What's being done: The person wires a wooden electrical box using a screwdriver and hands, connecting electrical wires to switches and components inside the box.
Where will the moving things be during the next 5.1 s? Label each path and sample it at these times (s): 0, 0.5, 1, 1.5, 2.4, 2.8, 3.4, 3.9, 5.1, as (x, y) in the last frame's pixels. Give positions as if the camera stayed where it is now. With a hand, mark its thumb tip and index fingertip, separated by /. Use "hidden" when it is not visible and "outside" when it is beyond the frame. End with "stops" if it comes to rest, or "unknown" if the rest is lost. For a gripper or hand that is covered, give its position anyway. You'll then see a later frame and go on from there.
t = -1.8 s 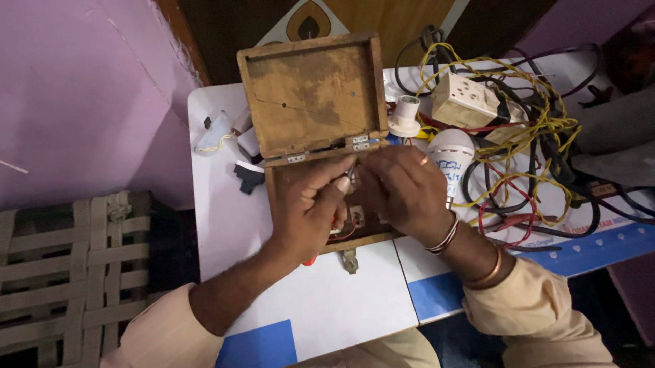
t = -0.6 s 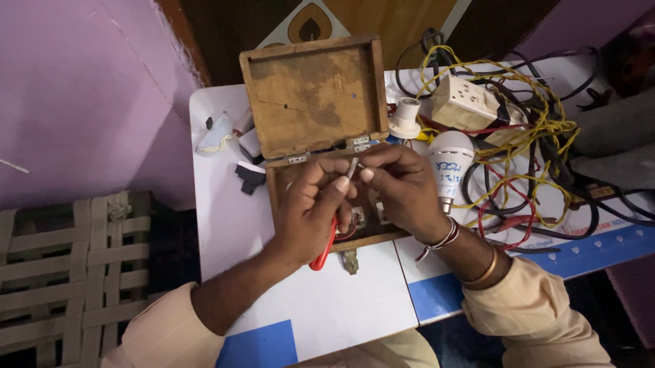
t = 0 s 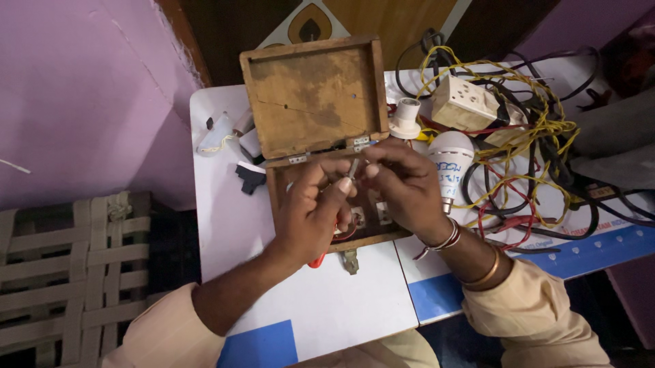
left hand: (345, 183)/(351, 172) (345, 181)/(348, 172) (349, 186)/(353, 170) (346, 190)/(360, 155) (344, 188)/(355, 150) stops
right hand: (374, 171)/(370, 159) (368, 174)/(369, 166) (367, 173)/(368, 168) (382, 156)/(379, 143) (369, 157)/(372, 152) (367, 159)/(370, 153) (368, 156)/(374, 152) (363, 163)/(368, 156) (377, 149)/(371, 146)

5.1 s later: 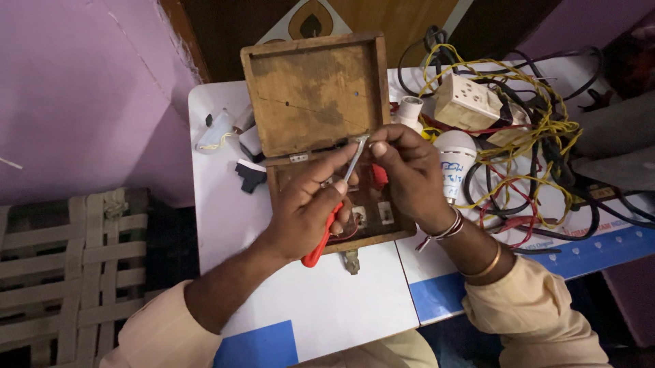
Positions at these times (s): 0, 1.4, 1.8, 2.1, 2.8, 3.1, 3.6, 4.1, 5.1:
left hand: (343, 185)/(356, 148) (348, 190)/(363, 155) (351, 194)/(367, 157) (351, 193)/(367, 157) (348, 196)/(366, 160) (344, 201)/(363, 166) (350, 192)/(366, 158) (346, 190)/(358, 154) (345, 190)/(354, 157)
right hand: (380, 148)/(373, 144) (386, 145)/(377, 144) (389, 147)/(374, 151) (384, 155)/(377, 154) (381, 161)/(377, 159) (377, 170)/(379, 167) (388, 149)/(373, 154) (381, 160)/(379, 157) (371, 159)/(375, 154)

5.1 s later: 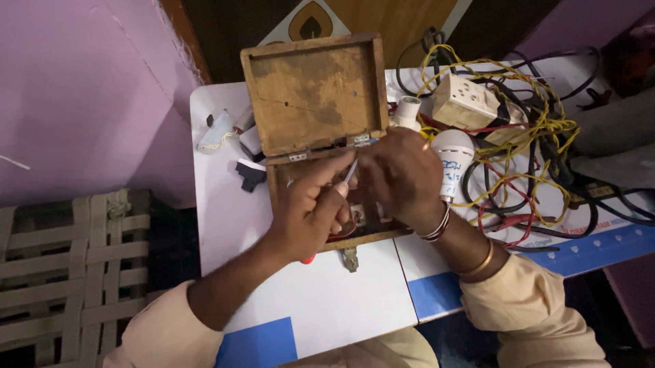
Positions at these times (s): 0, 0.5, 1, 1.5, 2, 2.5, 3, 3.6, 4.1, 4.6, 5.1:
left hand: (343, 188)/(351, 156) (336, 179)/(345, 143) (340, 185)/(351, 150) (343, 187)/(353, 153) (346, 186)/(361, 152) (345, 189)/(358, 157) (347, 189)/(360, 156) (347, 189)/(360, 157) (345, 190)/(357, 157) (344, 186)/(353, 149) (342, 188)/(351, 151)
right hand: (368, 158)/(371, 153) (387, 138)/(374, 140) (373, 158)/(377, 151) (367, 161)/(370, 152) (383, 142)/(370, 145) (376, 147)/(367, 149) (380, 145)/(369, 147) (378, 146)/(364, 148) (377, 147)/(368, 148) (365, 159)/(371, 153) (369, 158)/(372, 149)

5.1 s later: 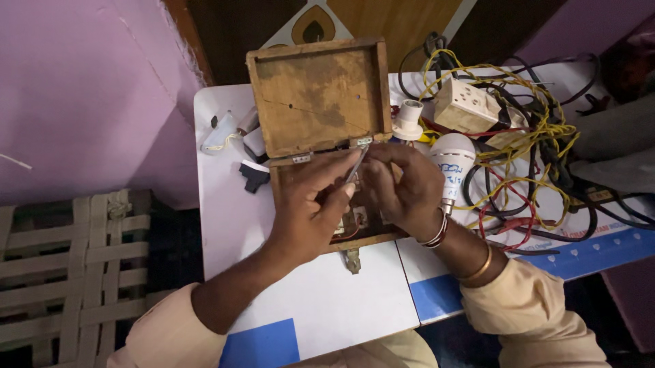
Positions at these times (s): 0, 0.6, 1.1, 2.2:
red-handled screwdriver: (340, 198) (347, 207) (346, 213) (320, 183)
left hand: (348, 189)/(358, 153) (358, 194)/(367, 157) (356, 196)/(367, 162) (330, 170)/(328, 129)
right hand: (376, 160)/(378, 152) (382, 161)/(384, 149) (385, 159)/(387, 152) (437, 125)/(448, 117)

